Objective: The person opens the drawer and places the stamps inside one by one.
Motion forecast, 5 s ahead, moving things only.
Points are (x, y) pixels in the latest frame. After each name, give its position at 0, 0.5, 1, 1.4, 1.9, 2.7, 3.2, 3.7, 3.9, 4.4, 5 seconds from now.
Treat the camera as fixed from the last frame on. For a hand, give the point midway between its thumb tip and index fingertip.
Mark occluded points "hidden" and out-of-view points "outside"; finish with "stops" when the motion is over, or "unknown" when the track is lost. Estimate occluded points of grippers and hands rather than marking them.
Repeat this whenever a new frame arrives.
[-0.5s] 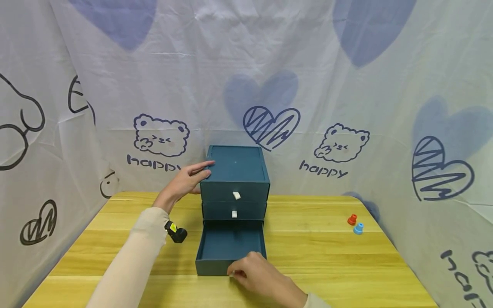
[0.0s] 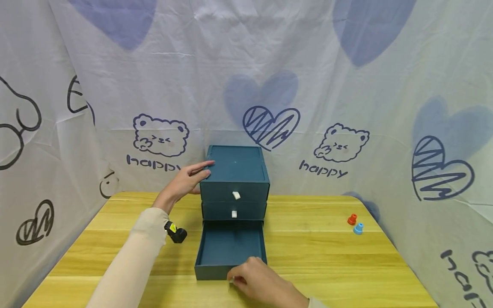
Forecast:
right hand: (227, 275) (228, 278) (229, 279) (240, 268) (272, 239) (310, 223) (335, 221) (345, 222) (348, 222) stops

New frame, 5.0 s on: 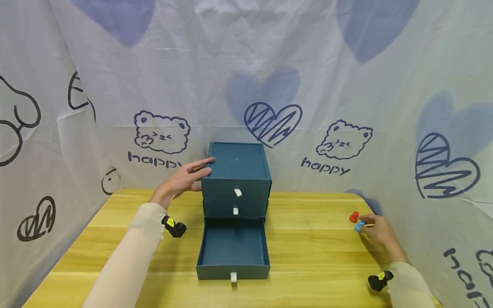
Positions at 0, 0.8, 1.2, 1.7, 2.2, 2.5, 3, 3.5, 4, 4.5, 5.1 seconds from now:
small blue stamp: (360, 226) (357, 226) (339, 223) (320, 220) (304, 222) (297, 222) (284, 222) (272, 225) (263, 227) (253, 230) (239, 235)
right hand: (352, 219) (348, 220) (333, 217) (314, 214) (299, 218) (293, 218) (280, 219) (269, 221) (260, 222) (250, 225) (236, 231)

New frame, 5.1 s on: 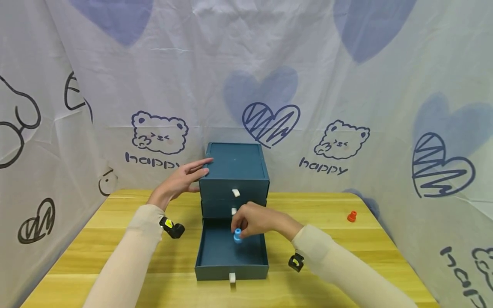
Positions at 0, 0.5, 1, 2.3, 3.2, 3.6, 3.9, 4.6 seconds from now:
small blue stamp: (237, 235) (227, 238) (219, 243) (218, 250) stops
right hand: (235, 231) (225, 234) (217, 238) (217, 244) (233, 231) (252, 222) (264, 217) (287, 206)

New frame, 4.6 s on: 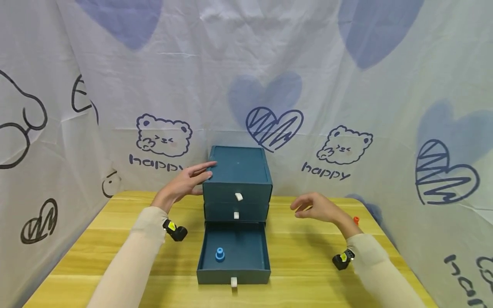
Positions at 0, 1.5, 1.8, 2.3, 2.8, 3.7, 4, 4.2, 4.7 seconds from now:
small red stamp: (356, 221) (356, 221) (354, 222) (354, 224) (352, 225) (332, 221) (323, 220) (316, 221) (300, 224)
right hand: (289, 210) (347, 211) (349, 215) (348, 220) (346, 220) (326, 217) (316, 215) (309, 216) (294, 220)

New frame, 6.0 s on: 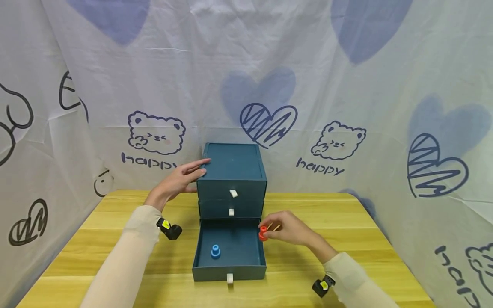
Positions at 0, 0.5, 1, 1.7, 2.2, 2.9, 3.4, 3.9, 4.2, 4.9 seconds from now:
small red stamp: (263, 234) (255, 234) (250, 235) (243, 236) (236, 239) (233, 241) stops
right hand: (259, 229) (251, 230) (246, 230) (241, 230) (234, 233) (231, 235) (234, 233) (236, 232) (238, 237) (242, 257)

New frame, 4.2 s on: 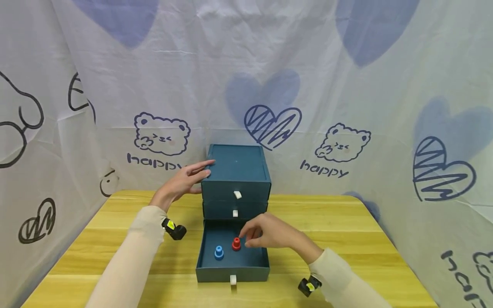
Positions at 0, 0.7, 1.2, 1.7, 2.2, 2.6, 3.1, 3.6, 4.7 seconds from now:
teal drawer with white pull tab: (233, 253) (233, 253) (233, 253) (233, 253) (233, 252) (233, 252) (234, 250) (234, 244) (233, 231)
right hand: (242, 238) (246, 258) (241, 270) (235, 279) (230, 281) (230, 279) (232, 272) (231, 262) (231, 237)

